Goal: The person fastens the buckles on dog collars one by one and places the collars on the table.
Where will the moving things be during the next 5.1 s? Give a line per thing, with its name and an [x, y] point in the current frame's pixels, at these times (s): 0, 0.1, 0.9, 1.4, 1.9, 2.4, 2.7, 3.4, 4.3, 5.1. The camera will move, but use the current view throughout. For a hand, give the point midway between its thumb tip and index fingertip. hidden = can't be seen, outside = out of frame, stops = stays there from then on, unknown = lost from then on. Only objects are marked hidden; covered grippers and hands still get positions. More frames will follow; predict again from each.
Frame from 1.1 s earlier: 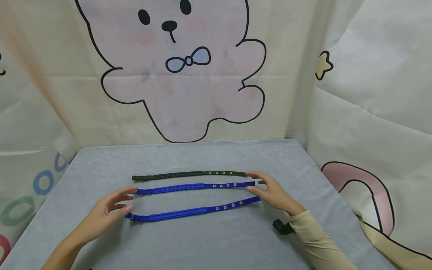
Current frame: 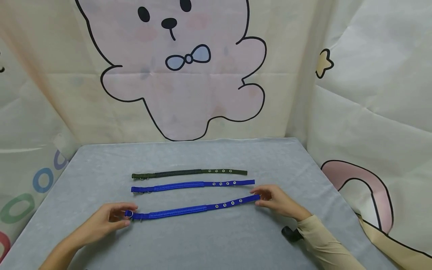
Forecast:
left hand: [137, 216] [138, 217] [144, 202] [149, 192] [166, 174] [176, 174] [181, 173] [181, 170] [188, 176] [191, 180]
right hand: [256, 200] [256, 200] [251, 187] [239, 176] [222, 166] [213, 170] [207, 175] [201, 181] [194, 185] [193, 186]

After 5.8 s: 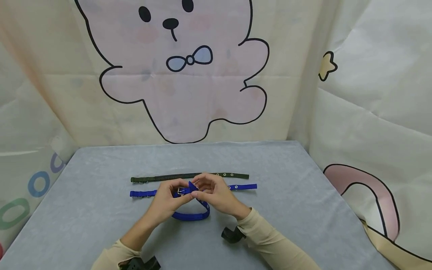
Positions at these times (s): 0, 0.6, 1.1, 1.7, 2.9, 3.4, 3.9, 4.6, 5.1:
blue dog collar: [191, 217] [189, 218] [189, 219] [187, 219] [185, 220] [187, 220] [187, 219] [185, 227] [186, 225]
left hand: [198, 193] [198, 190] [198, 190] [197, 191] [197, 193] [197, 191] [193, 185] stops
right hand: [193, 190] [194, 187] [196, 188] [196, 188] [203, 176] [209, 171] [212, 171] [202, 183] [198, 185]

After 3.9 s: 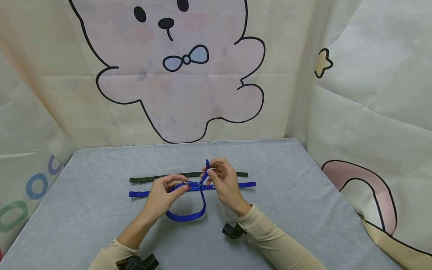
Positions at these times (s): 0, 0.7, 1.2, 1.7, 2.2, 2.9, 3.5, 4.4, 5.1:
blue dog collar: [186, 218] [183, 225] [184, 224] [183, 230] [183, 232] [181, 222] [181, 219] [184, 212] [184, 212]
left hand: [191, 184] [193, 185] [194, 185] [193, 188] [194, 189] [197, 192] [197, 197] [196, 190] [197, 190]
right hand: [210, 169] [200, 181] [196, 183] [192, 185] [193, 190] [194, 186] [195, 182] [207, 169] [206, 170]

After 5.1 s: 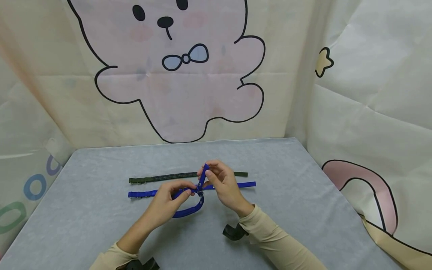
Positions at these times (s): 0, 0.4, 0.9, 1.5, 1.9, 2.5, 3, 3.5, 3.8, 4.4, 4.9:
right hand: [205, 170] [205, 171] [201, 174] [197, 180] [196, 184] [198, 180] [198, 181] [197, 183] [196, 185] stops

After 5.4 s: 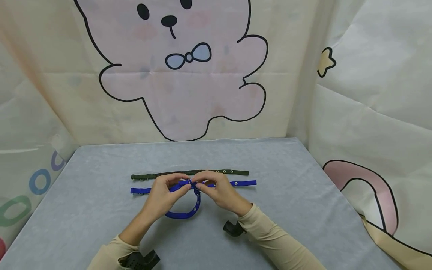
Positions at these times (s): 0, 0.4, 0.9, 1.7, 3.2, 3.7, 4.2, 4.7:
blue dog collar: [181, 215] [181, 211] [188, 203] [185, 206] [166, 222] [161, 227] [152, 232] [142, 236]
left hand: [193, 183] [186, 174] [180, 174] [176, 176] [156, 193] [150, 197] [141, 201] [132, 204]
right hand: [195, 185] [194, 182] [204, 171] [202, 173] [184, 191] [178, 197] [171, 203] [162, 208]

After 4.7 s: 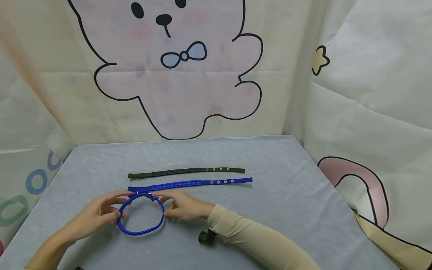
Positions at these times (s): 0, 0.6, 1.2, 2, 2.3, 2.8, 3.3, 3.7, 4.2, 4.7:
blue dog collar: [138, 233] [131, 236] stops
left hand: [129, 203] [122, 207] [122, 208] [119, 200] [125, 192] [146, 183] [166, 169] [161, 166] [148, 168] [145, 178]
right hand: [158, 206] [151, 208] [149, 209] [150, 205] [161, 196] [177, 186] [189, 177] [198, 172] [222, 165] [236, 176]

